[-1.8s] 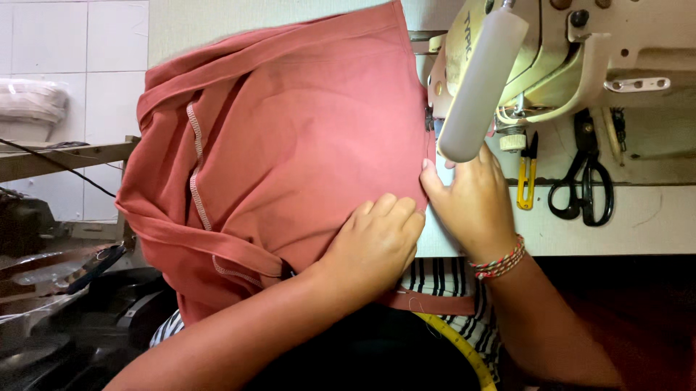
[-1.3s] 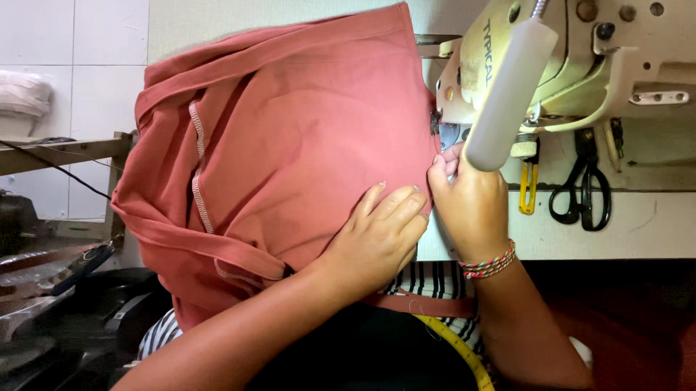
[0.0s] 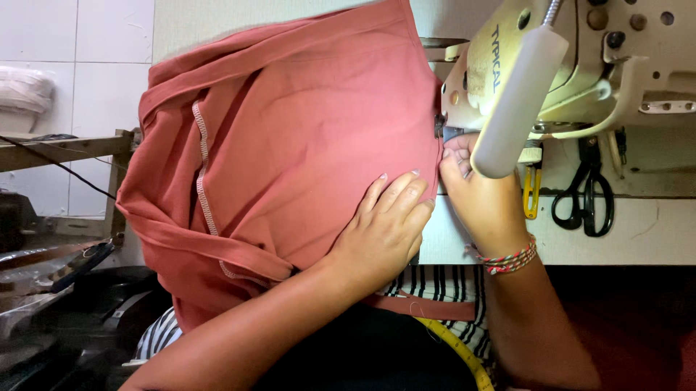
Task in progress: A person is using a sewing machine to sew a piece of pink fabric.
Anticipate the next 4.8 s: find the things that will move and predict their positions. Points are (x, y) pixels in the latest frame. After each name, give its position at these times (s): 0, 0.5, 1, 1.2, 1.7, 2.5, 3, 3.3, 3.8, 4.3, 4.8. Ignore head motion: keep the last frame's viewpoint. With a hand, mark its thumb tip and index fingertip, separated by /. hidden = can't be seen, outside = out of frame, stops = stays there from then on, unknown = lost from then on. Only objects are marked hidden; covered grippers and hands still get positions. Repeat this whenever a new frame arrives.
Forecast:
left hand: (416, 219)/(428, 206) (418, 218)/(422, 212) (420, 212)/(431, 197) (420, 205)/(431, 189) (424, 200)/(432, 181) (424, 238)/(437, 208) (401, 242)/(417, 217) (381, 258)/(405, 225) (383, 256)/(402, 232) (407, 264)/(420, 248) (409, 261)/(426, 232)
right hand: (450, 153)/(451, 150) (443, 169)/(449, 164) (455, 179)/(441, 158) (453, 173)/(439, 147) (453, 179)/(439, 156) (449, 172)/(436, 157) (439, 188)/(431, 181) (438, 204)/(428, 205) (423, 219)/(416, 215) (434, 224)/(446, 224) (446, 192)/(456, 177)

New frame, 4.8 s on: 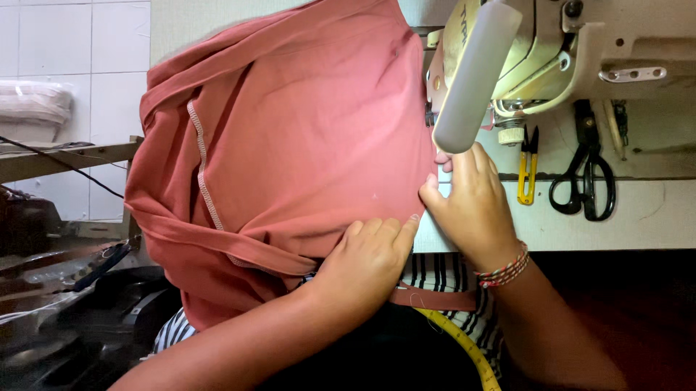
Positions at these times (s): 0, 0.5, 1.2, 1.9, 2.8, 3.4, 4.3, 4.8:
left hand: (398, 249)/(415, 219) (402, 237)/(407, 230) (403, 220)/(409, 209) (403, 208)/(408, 198) (411, 188)/(419, 163) (397, 243)/(397, 203) (376, 235)/(384, 215) (392, 244)/(400, 224)
right hand: (436, 180)/(443, 164) (438, 173)/(438, 166) (431, 153)/(433, 147) (440, 169)/(430, 155) (444, 154)/(432, 132) (427, 161)/(413, 154) (414, 193)/(406, 188) (417, 209)/(417, 205)

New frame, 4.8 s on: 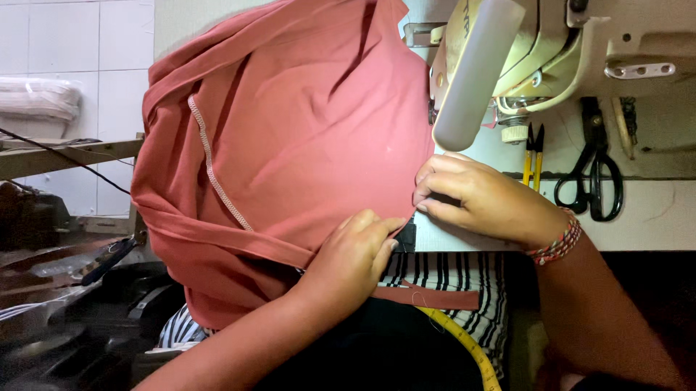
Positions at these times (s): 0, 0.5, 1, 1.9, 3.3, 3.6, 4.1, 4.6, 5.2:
pink fabric garment: (280, 148) (278, 151) (276, 146) (275, 143) (277, 136) (276, 134) (277, 146) stops
left hand: (395, 243)/(403, 222) (387, 251)/(412, 216) (405, 229)/(402, 225) (407, 218)/(405, 212) (412, 185)/(420, 173) (419, 174)/(424, 156) (401, 237)/(407, 200) (385, 227)/(402, 210) (368, 245)/(387, 213)
right hand: (420, 207)/(420, 203) (430, 191)/(431, 182) (442, 152)/(446, 166) (435, 143)/(442, 143) (443, 160)/(430, 138) (448, 152)/(435, 129) (433, 162)/(419, 151) (431, 154)/(419, 148) (427, 165)/(413, 161)

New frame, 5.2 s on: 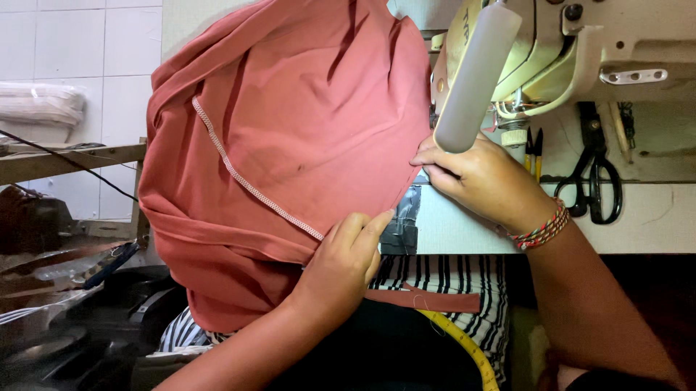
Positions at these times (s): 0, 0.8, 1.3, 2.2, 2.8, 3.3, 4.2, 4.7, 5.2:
pink fabric garment: (285, 148) (285, 151) (286, 153) (282, 148) (280, 147) (280, 147) (285, 141) (293, 151) (290, 170)
left hand: (370, 246)/(390, 214) (391, 246)/(408, 220) (395, 257)/(417, 214) (411, 228)/(418, 214) (409, 219)/(415, 212) (410, 215)/(417, 206) (419, 184)/(425, 177) (225, 91)/(211, 51) (226, 204)/(180, 164)
right hand: (428, 166)/(415, 163) (432, 196)/(435, 198) (425, 208)/(437, 206) (436, 156)/(443, 158) (439, 140)/(445, 140) (441, 171)/(431, 160) (447, 154)/(435, 134) (407, 236)/(409, 232) (416, 247)/(419, 247)

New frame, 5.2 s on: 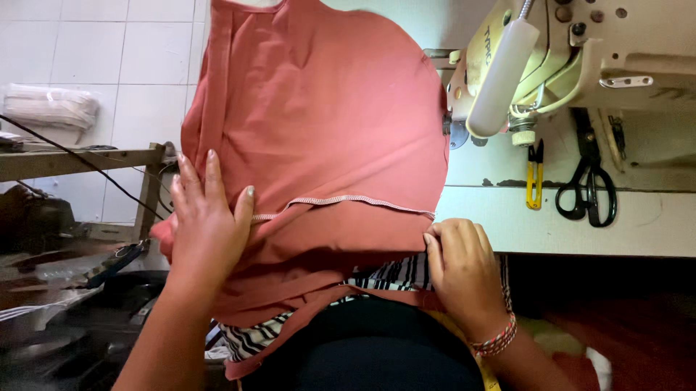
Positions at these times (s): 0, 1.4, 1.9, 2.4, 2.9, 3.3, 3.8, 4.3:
pink fabric garment: (313, 163) (314, 152) (314, 151) (313, 152) (312, 151) stops
left hand: (251, 194)/(210, 155) (439, 262)/(449, 214) (429, 268)/(450, 232) (426, 263)/(446, 240) (432, 247)/(441, 235) (461, 198)/(460, 198) (463, 195)/(455, 201) (429, 243)/(447, 212)
right hand: (428, 237)/(431, 238) (468, 226)/(464, 223) (462, 220)/(469, 230) (455, 226)/(463, 223) (453, 222)/(464, 221) (458, 226)/(465, 226) (459, 226)/(464, 229) (466, 209)/(464, 210)

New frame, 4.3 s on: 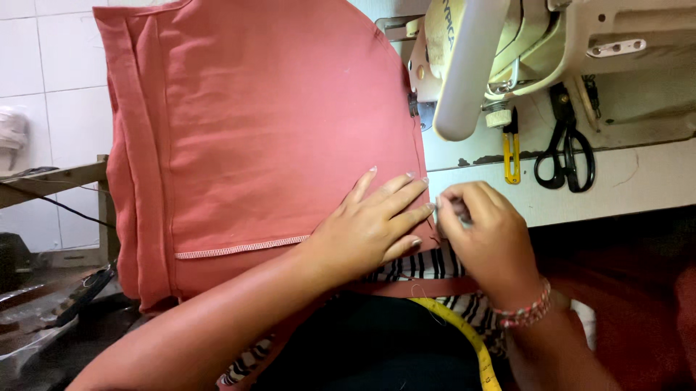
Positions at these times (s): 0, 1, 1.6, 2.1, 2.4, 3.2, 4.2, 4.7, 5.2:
pink fabric garment: (270, 154) (267, 151) (271, 150) (271, 142) (267, 136) (264, 139) (264, 139) (264, 138) (264, 128)
left hand: (415, 241)/(429, 206) (410, 242)/(421, 210) (408, 237)/(422, 208) (412, 214)/(424, 182) (408, 191)/(421, 159) (402, 181)/(420, 149) (398, 185)/(415, 161) (397, 184)/(414, 155) (391, 154)/(409, 128)
right hand: (449, 202)/(447, 203) (435, 168)/(419, 153) (438, 173)/(420, 156) (435, 152)/(432, 149) (445, 155)/(432, 131) (422, 202)/(438, 207) (428, 195)/(428, 188) (432, 191)/(428, 181) (427, 161)/(423, 154)

